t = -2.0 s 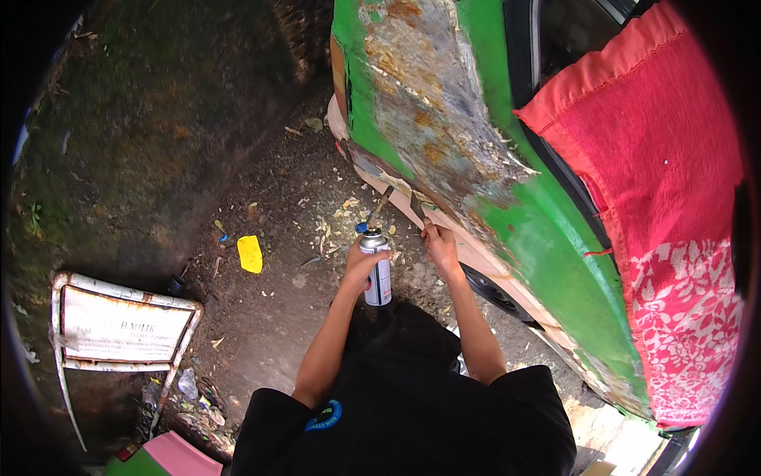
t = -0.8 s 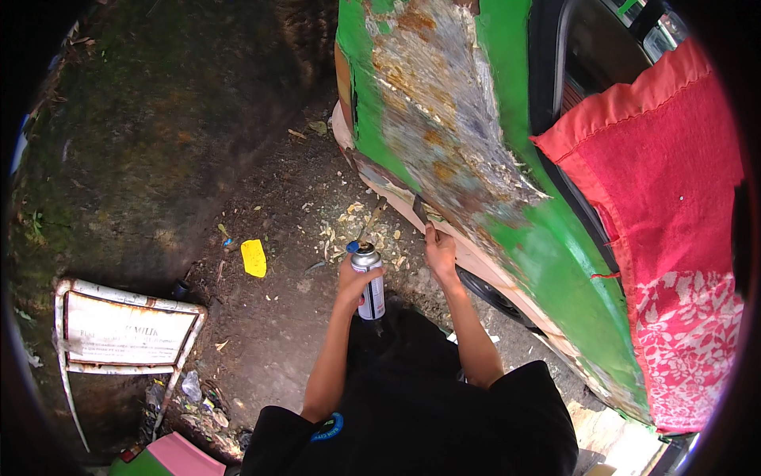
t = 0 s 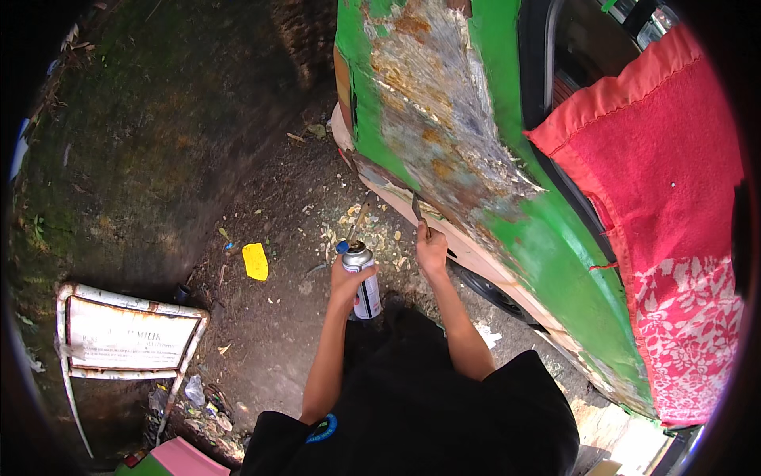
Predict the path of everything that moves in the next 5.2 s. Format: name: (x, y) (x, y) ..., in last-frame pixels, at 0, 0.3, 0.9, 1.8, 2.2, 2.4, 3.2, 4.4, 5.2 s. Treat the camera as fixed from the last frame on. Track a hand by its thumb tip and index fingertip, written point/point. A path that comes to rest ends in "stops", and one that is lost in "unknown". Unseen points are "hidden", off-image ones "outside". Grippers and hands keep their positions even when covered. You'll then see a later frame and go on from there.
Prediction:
butane canister with torch head: (360, 275) (363, 277) (365, 282) (366, 287) (368, 285) (370, 283) (366, 286) (373, 282) (376, 273)
left hand: (378, 269)/(364, 254) (379, 269)/(366, 255) (380, 273)/(365, 256) (384, 281)/(368, 261) (386, 281)/(368, 261) (387, 279)/(370, 258) (385, 279)/(369, 259) (391, 277)/(375, 257) (391, 266)/(378, 248)

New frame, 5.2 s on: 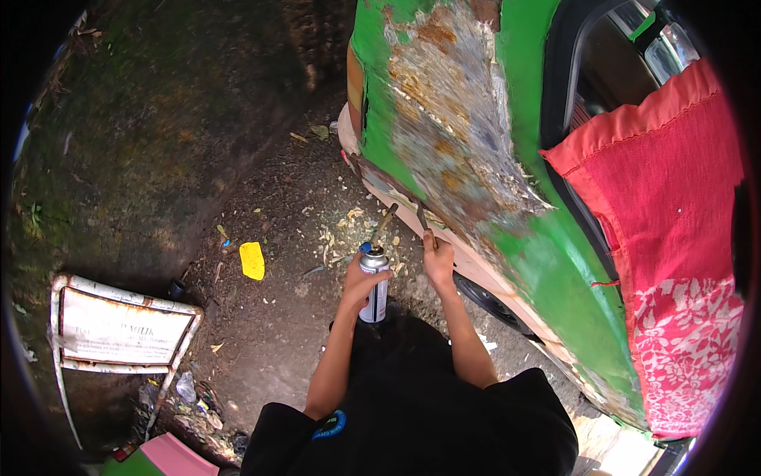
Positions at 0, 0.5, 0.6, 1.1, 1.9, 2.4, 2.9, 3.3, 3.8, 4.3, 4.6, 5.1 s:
butane canister with torch head: (375, 281) (378, 278) (378, 280) (377, 277) (379, 273) (377, 275) (378, 277) (374, 277) (371, 271) (369, 271) (362, 280) (351, 285)
left hand: (390, 274)/(378, 255) (395, 272)/(383, 256) (395, 272)/(383, 256) (394, 270)/(382, 252) (395, 266)/(383, 250) (394, 267)/(383, 251) (394, 270)/(382, 254) (390, 271)/(378, 254) (386, 264)/(375, 248) (385, 264)/(376, 249) (377, 274)/(366, 257) (366, 282)/(354, 266)
right hand: (426, 232)/(427, 249) (428, 238)/(426, 254) (428, 239)/(425, 255) (429, 239)/(424, 255) (428, 234)/(425, 250) (428, 235)/(425, 252) (425, 233)/(423, 249) (424, 233)/(422, 250) (424, 231)/(421, 248) (421, 230)/(420, 245) (420, 229)/(423, 244) (415, 229)/(415, 236)

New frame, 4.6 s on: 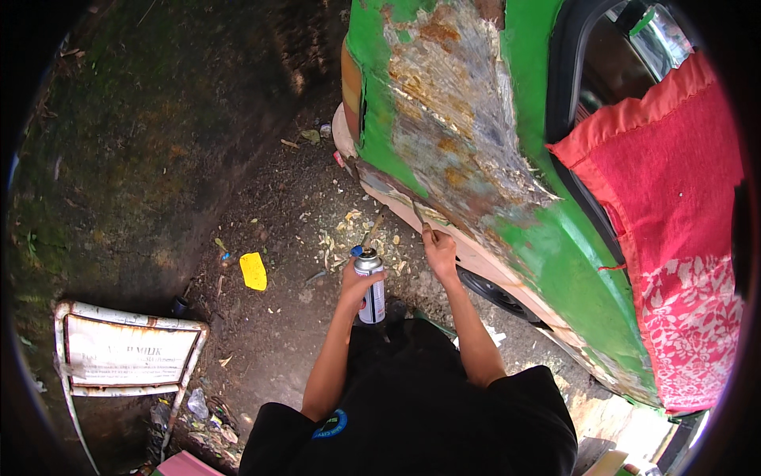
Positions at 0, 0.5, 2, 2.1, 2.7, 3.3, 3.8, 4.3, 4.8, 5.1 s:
butane canister with torch head: (370, 282) (359, 288) (354, 298) (355, 298) (359, 290) (365, 291) (359, 297) (363, 294) (377, 282) (384, 277)
wooden-handled metal scraper: (424, 225) (422, 221) (420, 231) (419, 230) (418, 222) (414, 220) (416, 226) (421, 230) (423, 238) (427, 243)
left hand: (385, 275)/(373, 259) (375, 284)/(361, 268) (371, 294)/(358, 281) (371, 294)/(358, 281) (376, 288)/(359, 270) (382, 287)/(365, 270) (376, 290)/(364, 281) (378, 288)/(364, 274) (392, 275)/(380, 260) (398, 267)/(387, 253)
right hand: (425, 227)/(428, 241) (420, 227)/(421, 234) (419, 236)/(418, 239) (417, 236)/(416, 240) (417, 230)/(416, 237) (413, 229)/(414, 231) (412, 231)/(413, 231) (417, 237)/(417, 242) (419, 243)/(417, 250) (423, 248)/(423, 257)

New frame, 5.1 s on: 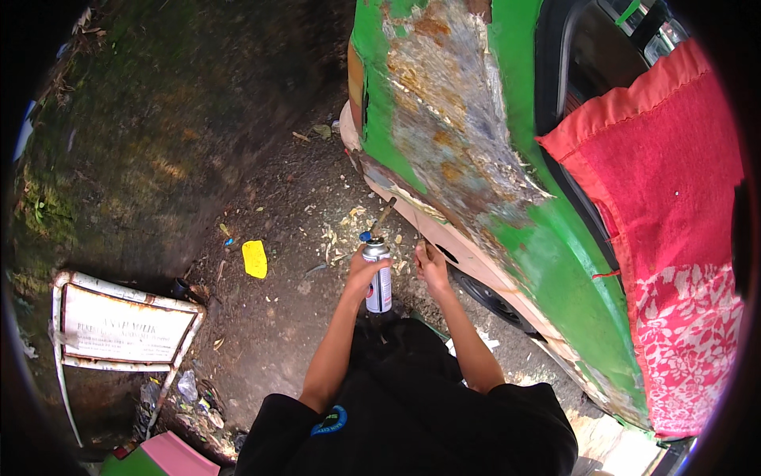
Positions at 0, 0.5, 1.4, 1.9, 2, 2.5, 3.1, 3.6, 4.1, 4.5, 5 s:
butane canister with torch head: (377, 271) (381, 268) (381, 268) (380, 269) (381, 269) (379, 269) (350, 272) (352, 283) stops
wooden-handled metal scraper: (422, 240) (429, 248) (429, 243) (427, 240) (427, 240) (421, 232) (415, 225) (413, 218) (416, 223) (416, 217) (420, 224)
left hand: (391, 262)/(381, 249) (396, 260)/(386, 247) (397, 261)/(388, 247) (396, 262)/(385, 248) (396, 262)/(386, 248) (393, 261)/(382, 247) (364, 264)/(352, 253) (365, 278)/(353, 263) stops
right hand: (417, 245)/(417, 255) (420, 254)/(423, 262) (420, 252)/(424, 262) (419, 250)/(424, 260) (419, 250)/(424, 261) (416, 242)/(419, 249) (406, 236)/(410, 243) (407, 230)/(410, 238) (410, 231)/(413, 238) stops

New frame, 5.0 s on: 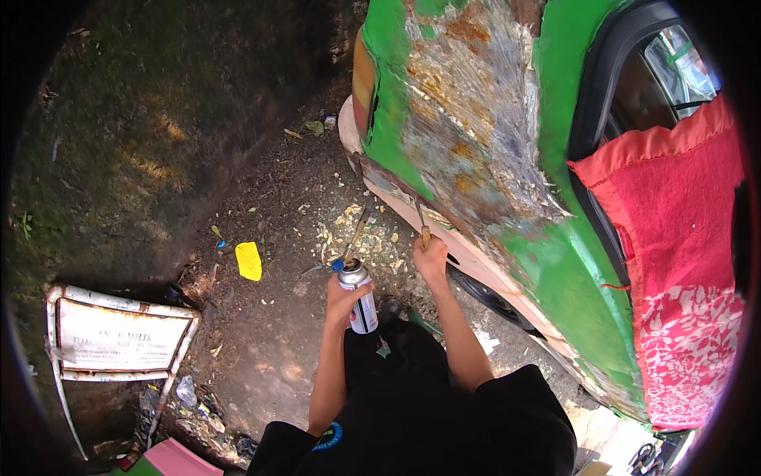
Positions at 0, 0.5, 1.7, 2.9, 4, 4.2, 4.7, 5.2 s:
butane canister with torch head: (357, 292) (354, 291) (366, 289) (365, 293) (365, 289) (359, 290) (373, 276) (377, 272)
wooden-handled metal scraper: (424, 227) (421, 221) (416, 222) (414, 212) (409, 213) (410, 217) (428, 231) (424, 223)
left hand: (373, 288)/(361, 273) (370, 287)/(357, 273) (383, 285)/(373, 273) (380, 289)/(368, 274) (380, 285)/(367, 272) (375, 286)/(362, 272) (387, 270)/(378, 254) (391, 265)/(382, 251)
right hand: (418, 235)/(422, 242) (416, 231)/(421, 238) (414, 230)/(420, 235) (410, 225)/(418, 231) (404, 225)/(412, 234) (407, 228)/(415, 237) (425, 237)/(430, 251) (426, 228)/(423, 243)

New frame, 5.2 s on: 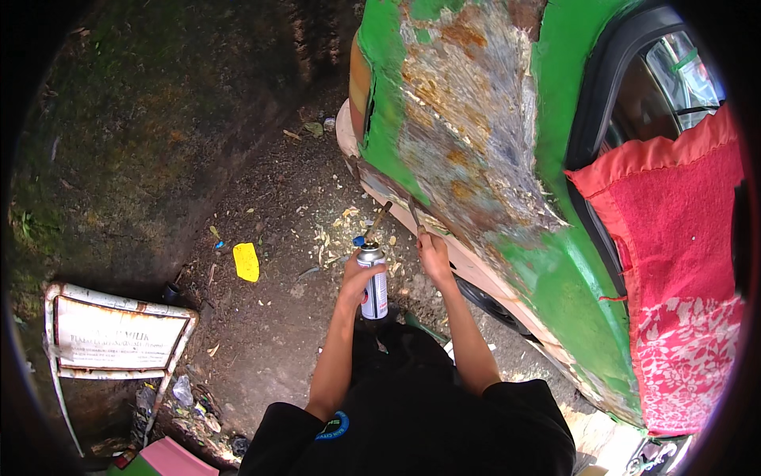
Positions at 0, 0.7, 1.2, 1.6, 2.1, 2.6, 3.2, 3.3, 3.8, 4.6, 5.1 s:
butane canister with torch head: (372, 276) (376, 276) (369, 277) (343, 278) (344, 281) (340, 282) (358, 286) (363, 288) (383, 299) stops
wooden-handled metal scraper: (420, 227) (416, 221) (413, 218) (406, 216) (408, 212) (393, 207) (426, 243) (429, 244) (439, 245) stops
left hand: (387, 269)/(378, 255) (390, 268)/(383, 254) (383, 269)/(373, 255) (356, 271)/(343, 256) (357, 276)/(344, 260) (355, 277)/(342, 260) (375, 282)/(365, 262) (380, 285)/(371, 265) (401, 292)/(390, 274) stops
right hand: (422, 232)/(419, 247) (417, 223)/(416, 241) (414, 221)/(417, 233) (401, 220)/(408, 231) (404, 218)/(411, 226) (391, 212)/(399, 222) (427, 245)/(429, 260) (430, 248)/(431, 261) (439, 250)/(438, 264) stops

